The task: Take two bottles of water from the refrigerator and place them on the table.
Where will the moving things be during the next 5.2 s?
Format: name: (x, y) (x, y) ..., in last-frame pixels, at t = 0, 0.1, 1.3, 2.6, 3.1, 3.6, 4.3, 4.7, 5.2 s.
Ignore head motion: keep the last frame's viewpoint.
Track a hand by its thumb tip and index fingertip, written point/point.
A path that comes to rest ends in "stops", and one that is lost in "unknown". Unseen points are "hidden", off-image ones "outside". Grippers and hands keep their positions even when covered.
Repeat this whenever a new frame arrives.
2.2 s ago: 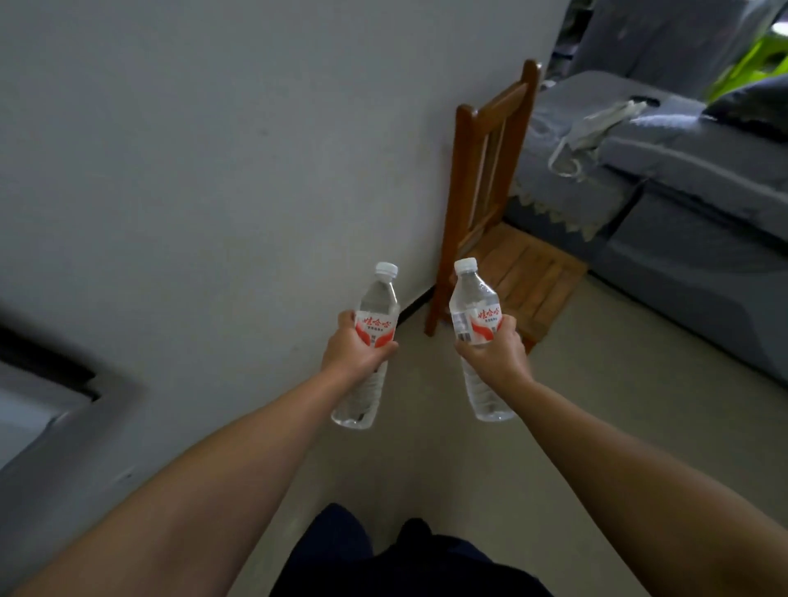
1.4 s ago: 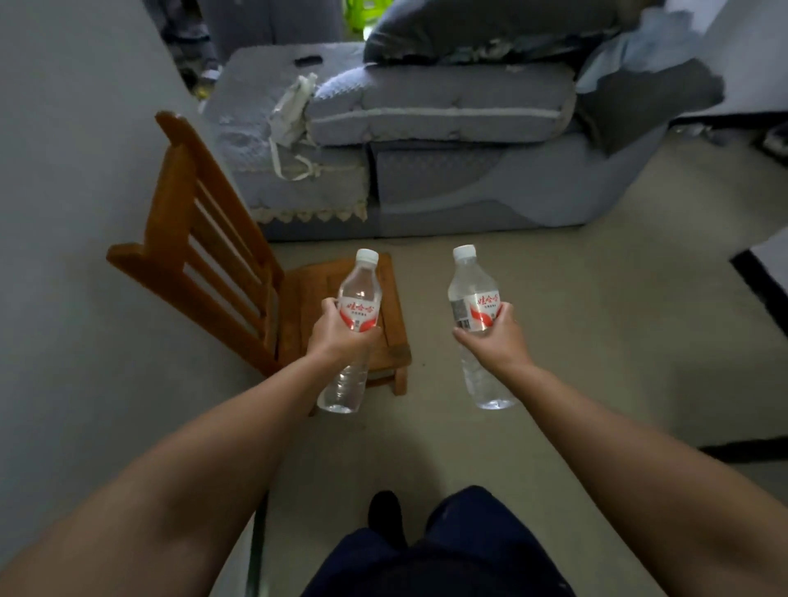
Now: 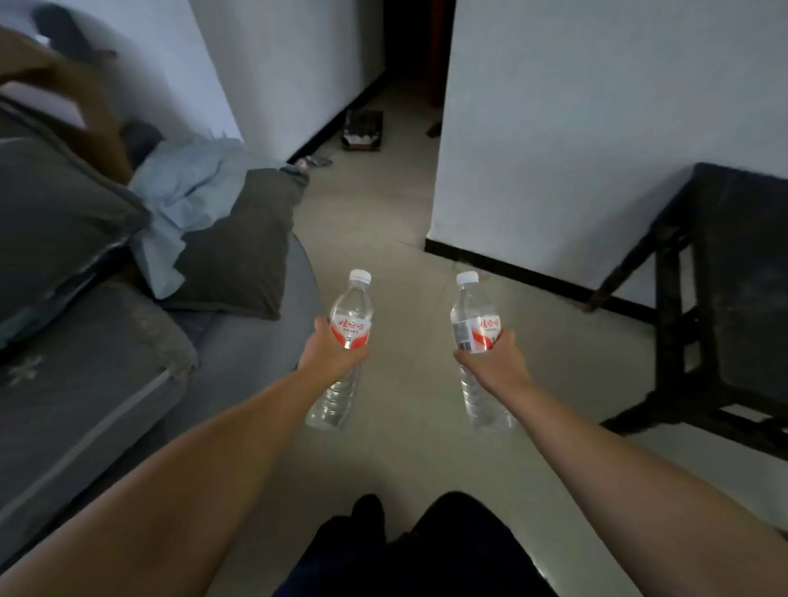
clear water bottle with red and white label: (342, 351) (356, 325) (672, 187) outside outside outside hidden hidden hidden
clear water bottle with red and white label: (480, 352) (484, 337) (747, 229) outside outside outside hidden hidden hidden
left hand: (368, 347)/(336, 326) (381, 324)/(355, 304) (696, 190)/(690, 176) outside outside outside (613, 134)/(607, 138) (548, 161)/(538, 166) (482, 240)/(470, 249)
right hand: (456, 349)/(485, 338) (459, 334)/(490, 325) (732, 215)/(766, 232) outside outside outside (666, 150)/(666, 155) (592, 158)/(588, 168) (508, 206)/(526, 198)

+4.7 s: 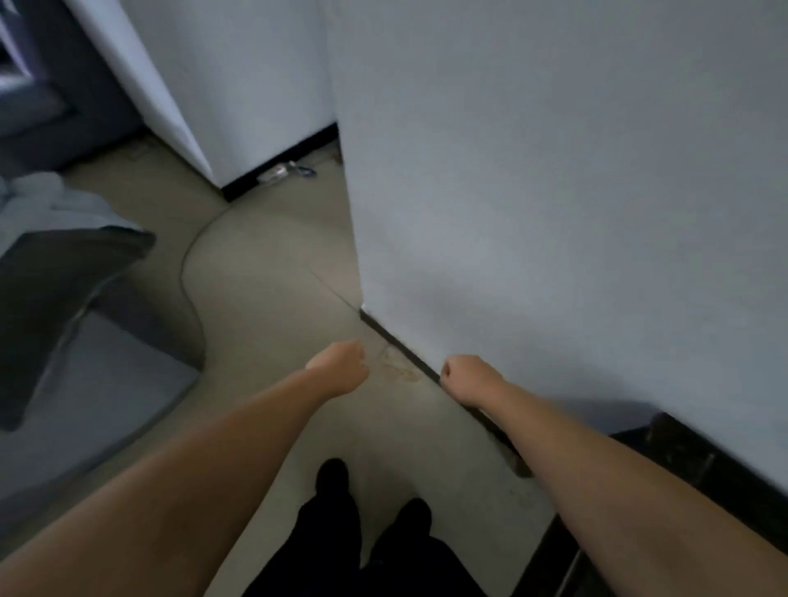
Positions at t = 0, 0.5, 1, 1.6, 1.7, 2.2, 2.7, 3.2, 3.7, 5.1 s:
left hand: (364, 362)/(361, 356) (115, 520)/(118, 513) outside outside outside unknown
right hand: (446, 373)/(447, 378) (230, 445)/(238, 455) outside outside outside unknown

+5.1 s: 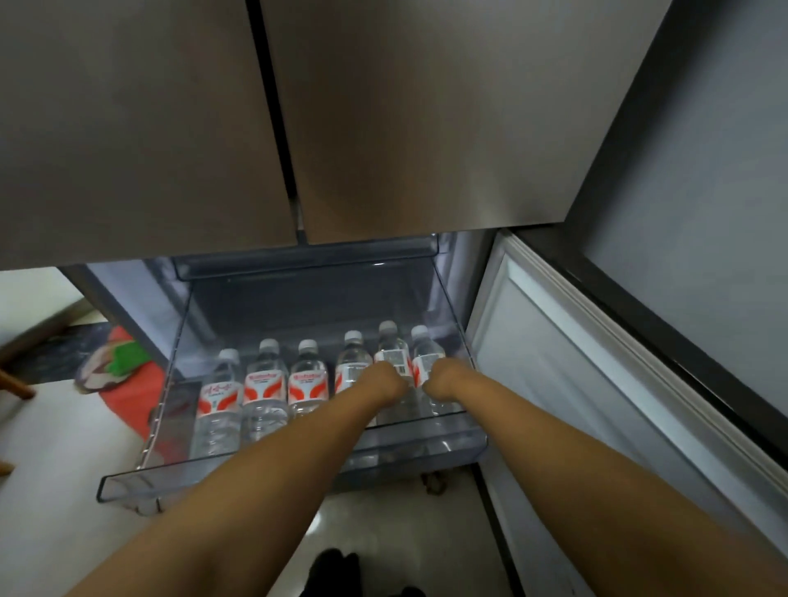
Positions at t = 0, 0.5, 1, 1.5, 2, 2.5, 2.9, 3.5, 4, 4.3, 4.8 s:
clear water bottle with red and white label: (394, 369) (398, 383) (391, 364) (348, 366) (366, 357) (403, 360) (412, 442) outside outside hidden hidden
clear water bottle with red and white label: (432, 372) (437, 382) (438, 383) (426, 376) (436, 352) (470, 351) (491, 459) outside hidden hidden hidden
left hand: (414, 376)/(393, 368) (427, 380)/(365, 365) (402, 357)/(389, 338) (349, 326)/(364, 348) (370, 316)/(390, 343) (422, 332)/(448, 352) (426, 460)/(444, 436) outside unknown
right hand: (423, 379)/(421, 367) (432, 377)/(440, 377) (404, 365)/(427, 376) (401, 374)/(413, 374) (418, 316)/(412, 340) (441, 329)/(443, 322) (433, 455)/(487, 417) outside unknown

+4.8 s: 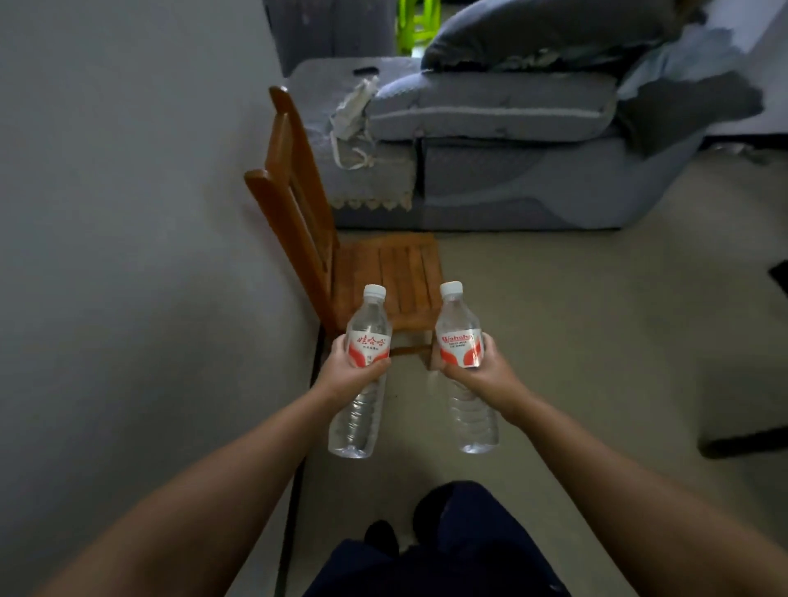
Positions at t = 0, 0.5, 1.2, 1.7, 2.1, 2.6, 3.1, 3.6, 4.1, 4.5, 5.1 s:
clear water bottle with red and white label: (362, 373) (532, 299) (705, 243) outside outside outside outside outside outside outside outside
clear water bottle with red and white label: (464, 369) (618, 317) outside outside outside outside outside outside outside outside outside
left hand: (389, 361)/(364, 336) (565, 292)/(537, 270) (742, 239)/(715, 228) outside outside outside outside outside outside outside outside
right hand: (440, 367)/(460, 334) (596, 306)/(613, 296) (769, 259)/outside outside outside outside outside outside outside outside outside

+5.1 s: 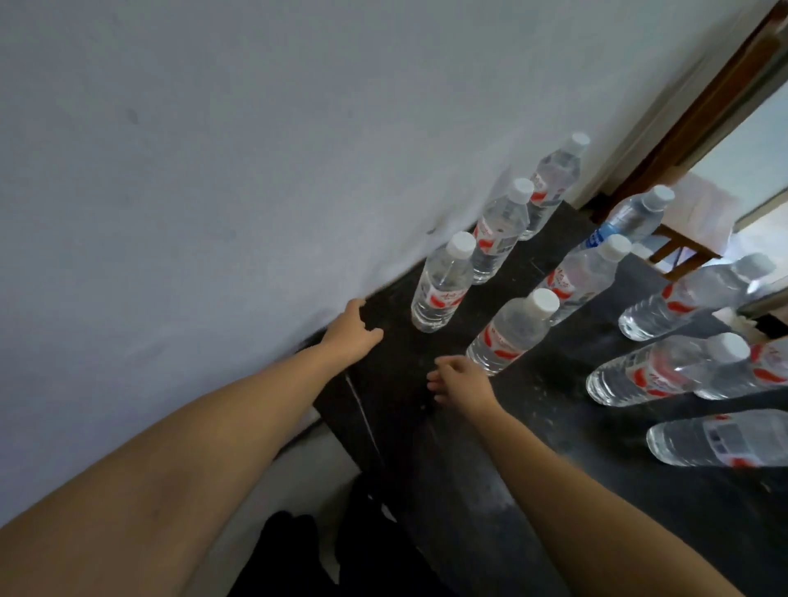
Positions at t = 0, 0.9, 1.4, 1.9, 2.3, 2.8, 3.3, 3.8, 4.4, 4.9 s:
left hand: (381, 328)/(363, 302) outside unknown
right hand: (443, 365)/(433, 363) outside outside unknown

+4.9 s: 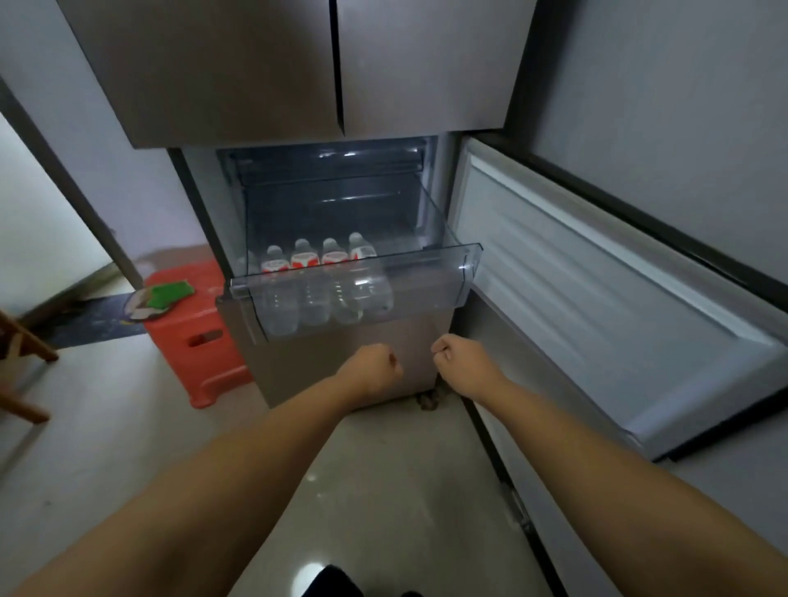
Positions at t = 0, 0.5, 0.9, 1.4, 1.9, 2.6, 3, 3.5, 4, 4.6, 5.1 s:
clear water bottle with red and white label: (341, 283) (341, 283) (341, 283) (343, 284) (345, 274) (352, 227) (375, 218) (452, 284) (572, 485) outside outside
clear water bottle with red and white label: (371, 275) (371, 275) (371, 275) (373, 278) (376, 264) (394, 227) (419, 223) (514, 307) outside outside hidden
left hand: (395, 366)/(391, 373) (356, 229)/(358, 239) (339, 266)/(335, 272) (363, 271)/(329, 263) (360, 256)/(343, 257) (359, 196)/(367, 213) (387, 205)/(385, 196) (465, 284)/(463, 252) (601, 520)/(610, 460) outside unknown
right hand: (439, 352)/(432, 354) (403, 218)/(396, 226) (354, 264)/(365, 261) (365, 272)/(372, 276) (368, 252)/(369, 252) (380, 192)/(371, 214) (387, 212)/(400, 201) (479, 296)/(517, 276) (629, 578)/(692, 583) outside unknown

